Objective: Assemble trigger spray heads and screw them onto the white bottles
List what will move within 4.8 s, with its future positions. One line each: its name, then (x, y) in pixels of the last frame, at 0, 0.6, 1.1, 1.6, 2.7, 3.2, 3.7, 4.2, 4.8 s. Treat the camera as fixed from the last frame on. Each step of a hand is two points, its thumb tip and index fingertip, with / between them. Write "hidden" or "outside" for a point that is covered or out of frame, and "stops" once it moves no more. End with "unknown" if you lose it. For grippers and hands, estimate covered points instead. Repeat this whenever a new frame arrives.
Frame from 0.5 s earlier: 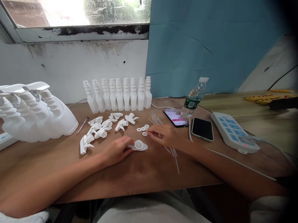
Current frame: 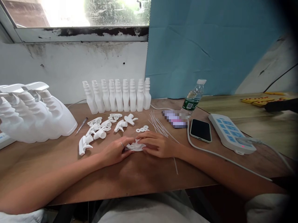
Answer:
thin white dip tube: hidden hidden (177, 141) (177, 141) (176, 135) (148, 104) (129, 111) (122, 110) (114, 114)
right hand: (180, 147)/(175, 145) (177, 151)/(172, 147) (177, 150)/(173, 147) (177, 149)/(169, 143) (212, 136)/(216, 137) (183, 119)/(184, 117) (171, 116)/(178, 127) (169, 122)/(177, 131) (162, 122)/(170, 132)

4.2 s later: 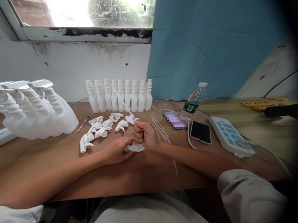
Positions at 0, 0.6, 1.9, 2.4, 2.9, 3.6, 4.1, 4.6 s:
white trigger spray head: (136, 148) (136, 149) (189, 96) (197, 88) (198, 89) (170, 94) (145, 91) (137, 94)
white plastic bottle: (93, 98) (93, 98) hidden (94, 111) (97, 107) (132, 121) (143, 132) (138, 134)
thin white dip tube: (127, 108) (119, 112) (159, 96) (148, 97) (151, 98) hidden hidden hidden
right hand: (171, 121)/(179, 131) (164, 121)/(171, 131) (219, 106)/(223, 92) (232, 96)/(230, 90) (233, 96)/(229, 91) (210, 99)/(204, 92) (184, 94)/(179, 103) (175, 100)/(168, 103)

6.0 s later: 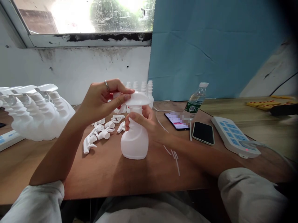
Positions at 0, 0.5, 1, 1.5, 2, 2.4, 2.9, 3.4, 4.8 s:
white trigger spray head: (137, 100) (137, 100) (139, 101) (140, 100) (141, 100) (139, 99) (139, 99) (142, 96) (62, 89)
white trigger spray head: (88, 144) (88, 144) (88, 144) (88, 144) (88, 144) (91, 145) (94, 147) hidden (92, 148)
white plastic bottle: (135, 138) (136, 137) (137, 138) (142, 139) (142, 138) (141, 140) (139, 140) (130, 134) (79, 117)
white trigger spray head: (104, 134) (104, 134) (104, 134) (104, 134) (104, 134) (107, 135) (110, 136) hidden (112, 136)
white trigger spray head: (99, 122) (99, 122) (99, 122) (99, 122) (101, 120) (104, 119) (109, 119) (111, 118) (111, 118)
left hand: (166, 97)/(164, 97) (166, 97)/(163, 97) (168, 98)/(164, 98) (144, 101)/(146, 99) (137, 122)/(137, 118) unknown
right hand: (170, 112)/(167, 106) (172, 112)/(166, 111) (170, 113)/(167, 113) (169, 121)/(162, 116) (166, 118)/(166, 119) (166, 118)/(161, 112) (165, 117)/(164, 116) (169, 115)/(163, 109) (185, 129)/(183, 129)

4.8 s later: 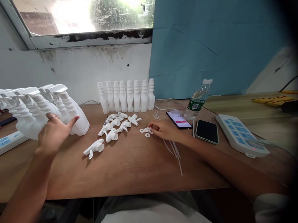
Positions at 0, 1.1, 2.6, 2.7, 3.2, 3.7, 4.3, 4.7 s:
white trigger spray head: (95, 147) (136, 151) (137, 150) (138, 151) (136, 148) (137, 148) (139, 150) (138, 151)
thin white dip tube: hidden hidden hidden hidden hidden (165, 124) (164, 102) (149, 114)
small white ring washer: (148, 135) (143, 138) (138, 143) (138, 145) hidden hidden hidden hidden
right hand: (186, 128)/(184, 128) (181, 137)/(181, 137) (177, 153)/(173, 149) (177, 154)/(173, 150) (189, 125)/(188, 126) (201, 124)/(205, 127) (201, 110)/(203, 110) (178, 125)/(179, 125)

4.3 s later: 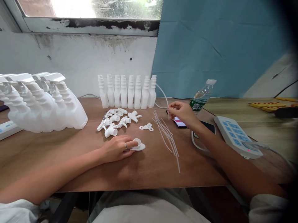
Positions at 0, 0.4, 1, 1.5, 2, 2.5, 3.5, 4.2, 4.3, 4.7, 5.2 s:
white trigger spray head: (137, 146) (137, 146) (136, 146) (136, 146) (136, 146) (135, 146) (135, 145) (170, 110) (188, 97) (223, 82) (219, 85)
white plastic bottle: (103, 94) (103, 94) (103, 94) (103, 94) (103, 94) (103, 94) (103, 94) (103, 94) (106, 88) (104, 92) (126, 100)
thin white dip tube: (166, 98) (151, 109) (144, 110) (142, 110) (142, 111) (138, 112) (135, 122) (159, 118) (158, 104) (170, 81) (167, 80)
left hand: (169, 148)/(173, 145) (168, 148)/(171, 144) (169, 149)/(169, 143) (169, 149)/(169, 143) (170, 150)/(168, 143) (169, 149)/(169, 144) (170, 149)/(170, 141) (143, 94)/(132, 85) (143, 97)/(132, 91) (136, 96)/(132, 91) (142, 104)/(148, 97)
right hand: (203, 109)/(204, 109) (180, 122)/(181, 122) (176, 121)/(184, 127) (173, 123)/(181, 129) (174, 121)/(181, 127) (170, 128)/(179, 131) (180, 124)/(176, 118) (202, 116)/(206, 105) (212, 106)/(222, 96) (244, 88)/(243, 86) (246, 87)/(241, 88)

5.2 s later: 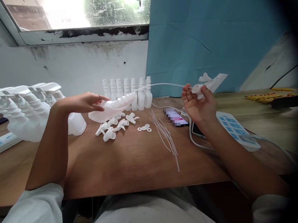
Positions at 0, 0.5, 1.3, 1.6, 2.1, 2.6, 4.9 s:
white trigger spray head: (210, 85) (193, 88) (145, 86) (133, 88) (131, 90) (131, 90) (135, 95)
white plastic bottle: (109, 110) (116, 112) (133, 126) (131, 127) (129, 128) (130, 128) (135, 134)
thin white dip tube: (161, 84) (158, 98) hidden hidden hidden hidden hidden
left hand: (137, 109)/(143, 102) (145, 111)/(152, 104) (167, 122)/(171, 110) (163, 88)/(165, 78) (163, 87)/(165, 85) (163, 88)/(165, 85) unknown
right hand: (236, 85)/(232, 86) (217, 94)/(214, 91) (174, 92)/(173, 97) (173, 95)/(167, 99) (167, 101)/(168, 94) (168, 99)/(170, 94) (165, 111)/(163, 109)

